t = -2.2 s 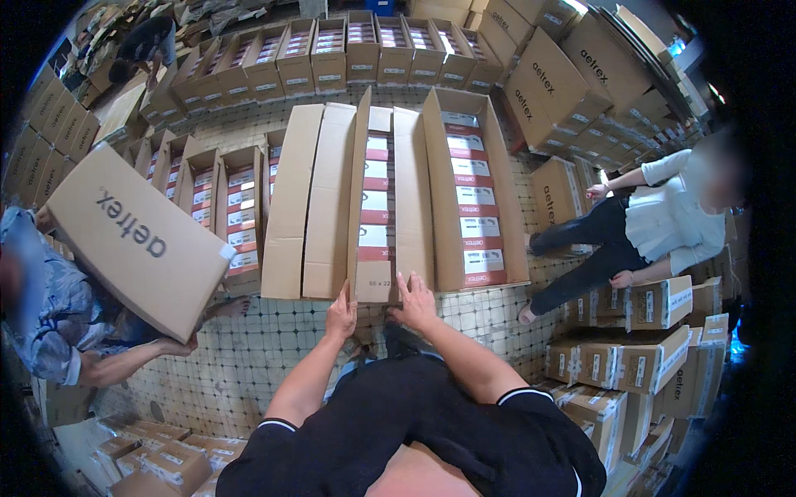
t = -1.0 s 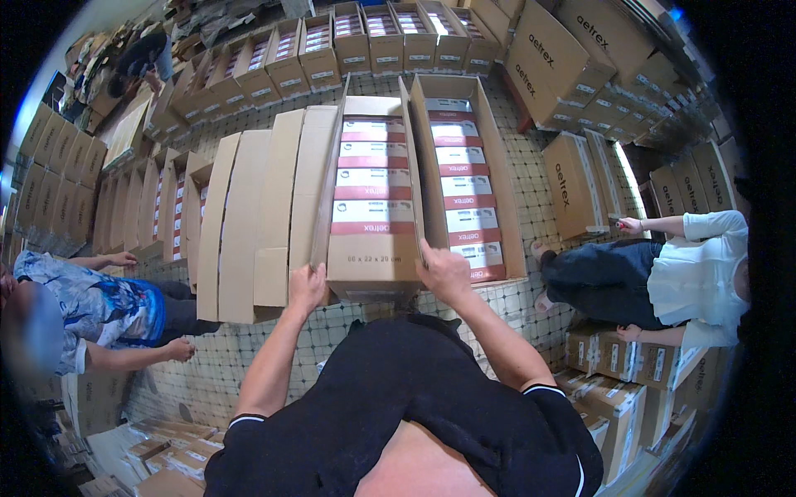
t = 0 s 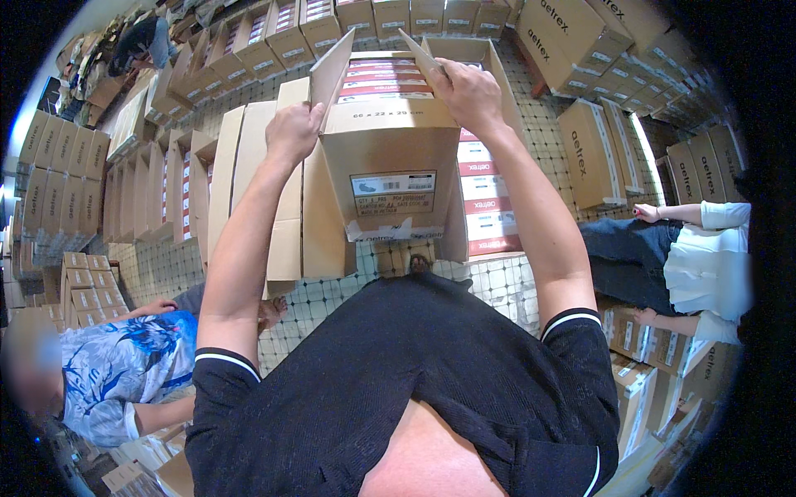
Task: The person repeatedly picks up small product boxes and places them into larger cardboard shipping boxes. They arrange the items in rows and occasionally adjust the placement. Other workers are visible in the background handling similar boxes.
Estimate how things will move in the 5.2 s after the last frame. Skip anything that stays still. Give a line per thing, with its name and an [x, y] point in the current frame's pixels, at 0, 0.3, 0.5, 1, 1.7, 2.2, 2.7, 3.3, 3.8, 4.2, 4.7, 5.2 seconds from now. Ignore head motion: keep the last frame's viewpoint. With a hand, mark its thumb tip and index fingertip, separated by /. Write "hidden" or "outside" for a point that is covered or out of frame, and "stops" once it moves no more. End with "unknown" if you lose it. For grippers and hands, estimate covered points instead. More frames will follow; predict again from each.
long brown Aetrex carton of shoe boxes: [388, 137] [379, 152] [378, 163] [372, 173] [373, 175] [367, 193] [373, 188] [376, 185] [379, 168] [384, 162] [374, 140] [369, 168]
long brown Aetrex carton of shoe boxes: [305, 199] [305, 199] [305, 199] [305, 199] [305, 199] [305, 199] [305, 199] [305, 199] [305, 199] [305, 199] [305, 199] [290, 180]
left hand: [321, 106]/[310, 119] [321, 158]/[311, 169] [339, 247]/[328, 254] [348, 268]/[349, 245] [345, 262]/[347, 241] [357, 275]/[350, 244] [357, 274]/[349, 244] [349, 269]/[349, 247] [347, 280]/[349, 260] [346, 295]/[348, 272] [347, 291]/[348, 267] [295, 283]/[282, 245]
right hand: [433, 72]/[441, 63] [431, 129]/[430, 115] [427, 235]/[418, 220] [367, 254]/[376, 237] [378, 253]/[396, 226] [390, 305]/[394, 289] [417, 267]/[438, 232] [429, 264]/[458, 243] [401, 113]/[397, 121] [407, 93]/[401, 99] [377, 42]/[378, 51] [312, 296]/[320, 279]

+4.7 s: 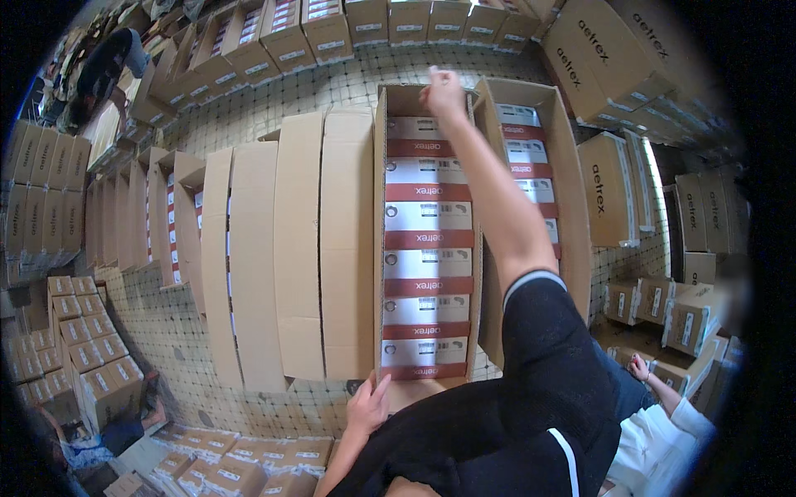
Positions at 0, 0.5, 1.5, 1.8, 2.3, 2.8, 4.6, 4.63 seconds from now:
long brown Aetrex carton of shoe boxes: [428, 236] [423, 278] stops
left hand: [386, 395]/[389, 375] [320, 371]/[303, 336] [305, 357]/[294, 335] [293, 359]/[289, 341] [292, 363]/[287, 344] [280, 355]/[279, 350] [220, 298]/[220, 289] [219, 299]/[220, 290]
right hand: [428, 76]/[426, 87] [351, 407]/[359, 391] [350, 366]/[345, 340] [334, 357]/[335, 327] [383, 372]/[382, 344] [371, 366]/[368, 357] [385, 269]/[386, 239] [386, 269]/[387, 239]

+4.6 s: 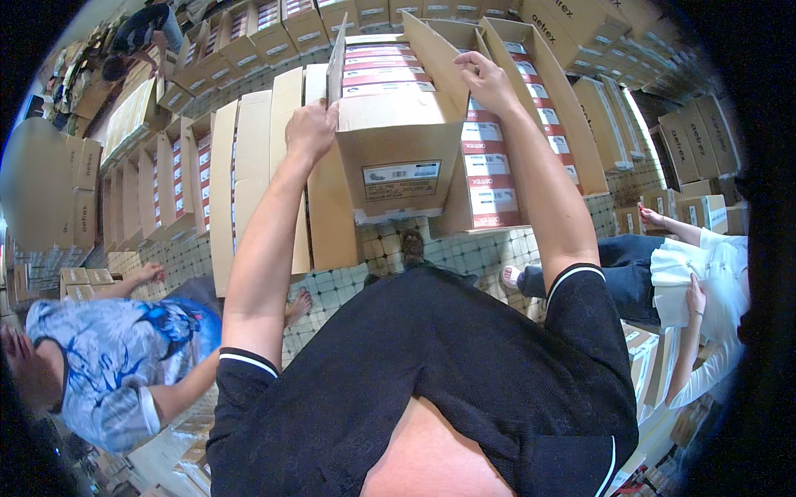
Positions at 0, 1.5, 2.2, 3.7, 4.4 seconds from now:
long brown Aetrex carton of shoe boxes: [396, 124] [385, 144] [387, 152] [387, 124] [382, 96]
left hand: [336, 104]/[326, 113] [360, 250]/[361, 233] [374, 246]/[361, 229] [365, 260]/[364, 252] [366, 265]/[364, 257]
right hand: [463, 70]/[458, 60] [412, 254]/[418, 241] [455, 214]/[470, 179] [397, 59]/[392, 67] [406, 11]/[400, 20]

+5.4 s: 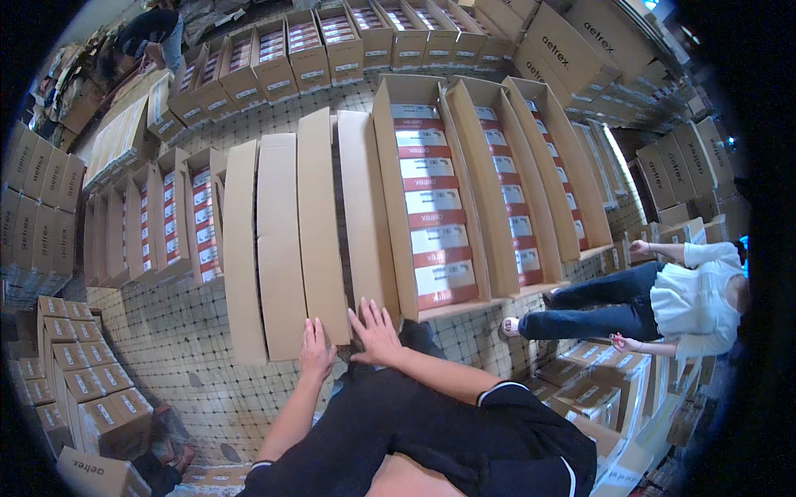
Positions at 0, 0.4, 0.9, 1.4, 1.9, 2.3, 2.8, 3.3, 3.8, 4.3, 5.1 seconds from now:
long brown Aetrex carton of shoe boxes: [346, 226] [353, 222] [348, 213] [347, 198] [350, 224] [348, 230] [346, 228] [347, 241] stops
left hand: [332, 345]/[316, 318] [325, 337]/[315, 327] [278, 202]/[268, 213] [271, 177]/[262, 188] [298, 278]/[286, 282] [328, 346]/[328, 316] [314, 339]/[314, 330] [335, 352]/[320, 329] [324, 340]/[319, 326] [325, 340]/[321, 324] [323, 348]/[323, 336]
right hand: [361, 352]/[353, 311] [396, 324]/[404, 312] [399, 171]/[417, 172] [395, 144]/[415, 140] [395, 251]/[413, 259] [353, 331]/[358, 311] [350, 325]/[363, 313] [373, 339]/[380, 327] [405, 322]/[416, 306] [400, 323]/[418, 309] [350, 204]/[350, 207]

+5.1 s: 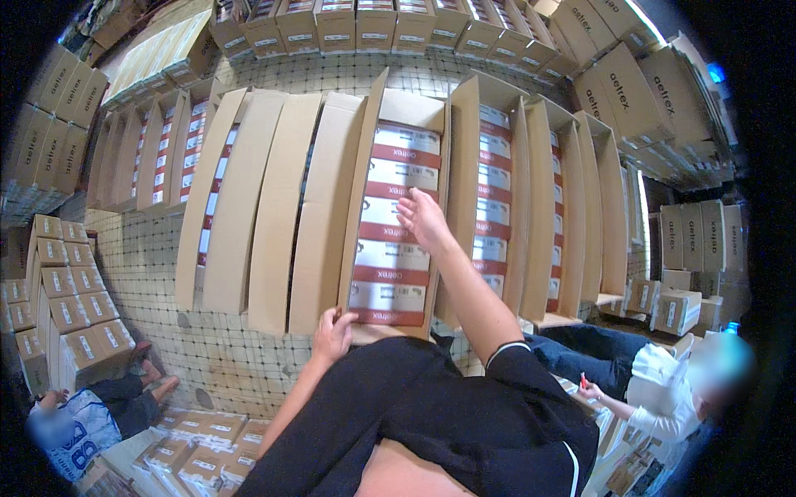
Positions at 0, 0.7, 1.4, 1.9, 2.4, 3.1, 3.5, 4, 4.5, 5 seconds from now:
left hand: [349, 327]/[354, 315] [346, 348]/[350, 331] [344, 337]/[347, 319] [300, 338]/[268, 310] [274, 319]/[257, 292] [253, 314]/[253, 297] [256, 316]/[252, 299] [256, 310]/[248, 301] [250, 298]/[243, 298] [252, 302]/[243, 298]
right hand: [416, 189]/[410, 190] [436, 114]/[422, 119] [366, 312]/[366, 311] [331, 329]/[333, 318] [297, 338]/[304, 308] [303, 318]/[295, 297] [328, 325]/[339, 304] [328, 316]/[343, 303] [327, 305]/[328, 305] [328, 315]/[332, 314]

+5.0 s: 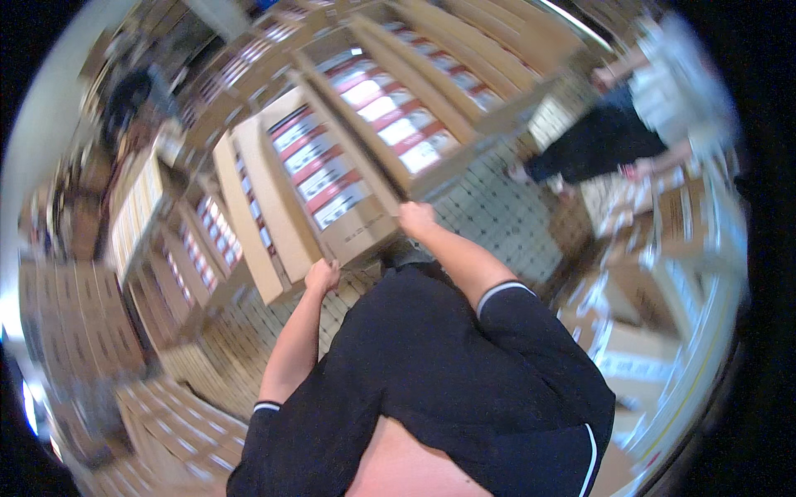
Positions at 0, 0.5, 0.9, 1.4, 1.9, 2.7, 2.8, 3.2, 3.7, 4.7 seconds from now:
long brown Aetrex carton of shoe boxes: [323, 174] [324, 155] [320, 142] [323, 153] [319, 169] [320, 175] [322, 177] [322, 176] [324, 174] [329, 183]
left hand: [335, 261]/[327, 270] [274, 185]/[273, 203] [248, 142]/[247, 159] [278, 186]/[274, 208] [349, 261]/[317, 240] [332, 279]/[334, 259] [332, 278]/[333, 260] [333, 285]/[334, 264] [336, 254]/[318, 237] [330, 263]/[312, 232]
right hand: [402, 220]/[405, 220] [352, 129]/[382, 125] [325, 89]/[353, 87] [350, 126]/[382, 123] [350, 240]/[354, 229] [371, 232]/[374, 226] [368, 209]/[366, 195] [393, 198]/[386, 155] [370, 179]/[367, 142] [370, 172]/[371, 148]

